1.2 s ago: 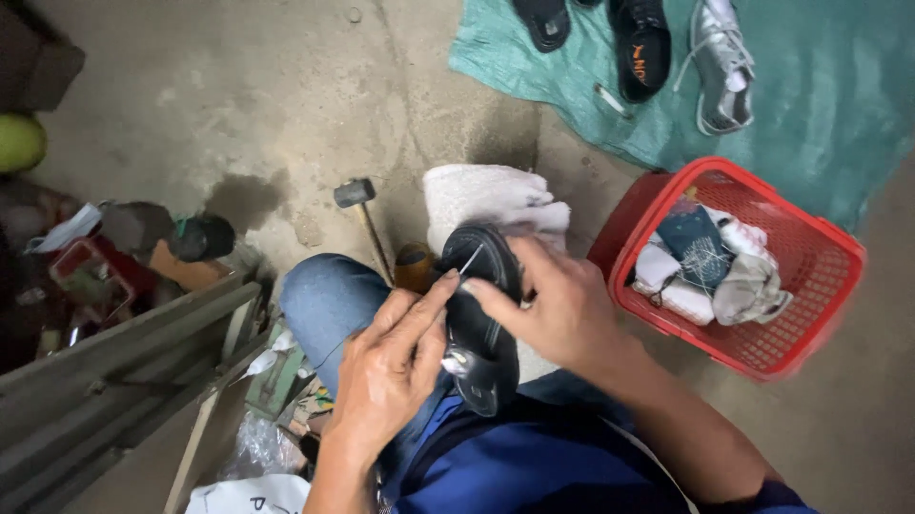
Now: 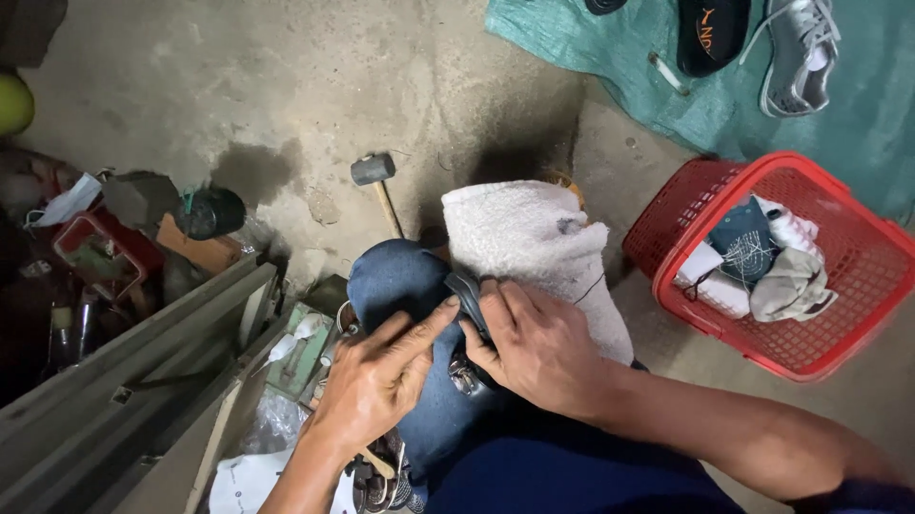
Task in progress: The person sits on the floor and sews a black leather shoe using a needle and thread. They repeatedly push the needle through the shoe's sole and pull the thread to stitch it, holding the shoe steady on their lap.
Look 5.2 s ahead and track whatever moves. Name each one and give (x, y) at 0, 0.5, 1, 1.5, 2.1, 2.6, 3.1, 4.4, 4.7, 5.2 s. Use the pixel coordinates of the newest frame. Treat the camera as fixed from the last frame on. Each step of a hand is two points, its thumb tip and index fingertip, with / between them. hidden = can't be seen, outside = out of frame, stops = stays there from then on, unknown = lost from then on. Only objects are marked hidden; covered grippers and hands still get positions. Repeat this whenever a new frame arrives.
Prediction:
black leather sandal: (475, 328) (467, 338) (440, 419) (459, 473) (478, 401) (464, 370) (456, 369) (470, 361) (466, 356) (488, 369)
stitching awl needle: hidden hidden hidden hidden (467, 319) (448, 300) (378, 358) (428, 371) (440, 425) (449, 324)
black thread: (588, 290) (588, 290) (588, 290) hidden hidden hidden (430, 300) (565, 204) (552, 213) (571, 198)
left hand: (423, 342)/(449, 303) (431, 334)/(449, 308) (378, 381)/(394, 364) (384, 481)/(397, 460) (439, 351)/(440, 357) (428, 333)/(430, 323) (398, 349)/(382, 368) (452, 363)/(446, 380) (439, 395)/(422, 434) (456, 329)/(444, 314)
right hand: (461, 319)/(484, 289) (451, 334)/(477, 301) (456, 423)/(438, 402) outside (501, 343)/(469, 332) (463, 311)/(458, 303) (459, 304)/(432, 282) (458, 321)/(446, 278) (459, 314)/(446, 274) (516, 323)/(497, 277)

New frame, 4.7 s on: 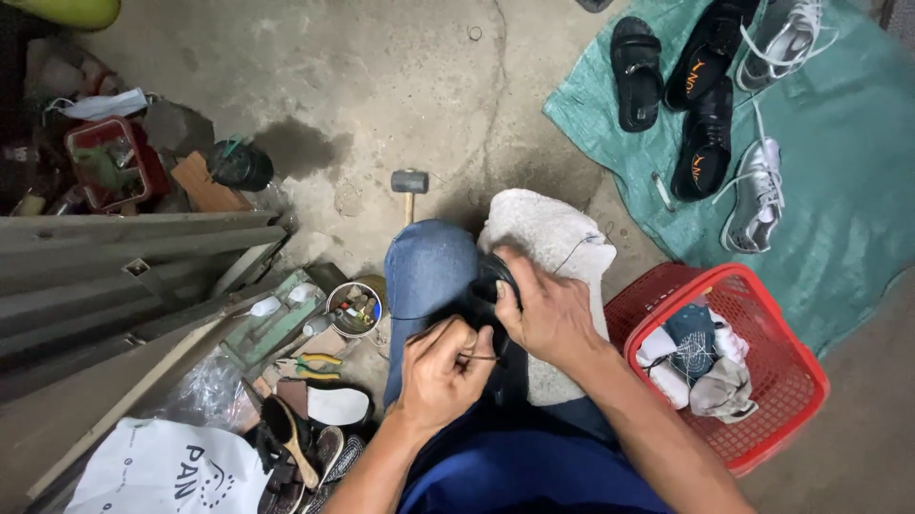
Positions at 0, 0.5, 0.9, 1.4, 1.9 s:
black leather sandal: (497, 323) (517, 335) (524, 335) (510, 334) (508, 331)
stitching awl needle: (479, 357) (502, 283) (517, 282) (482, 353) hidden
black thread: (570, 254) (593, 256) (601, 254) (431, 331) (426, 333)
left hand: (487, 330)/(459, 363) (508, 288)/(498, 275) (504, 291)/(506, 288) (473, 356)/(466, 381) (272, 403)/(285, 432)
right hand: (504, 285)/(503, 250) (554, 299)/(549, 259) (553, 295)/(551, 260) (524, 285)/(536, 265) (548, 290)/(535, 271)

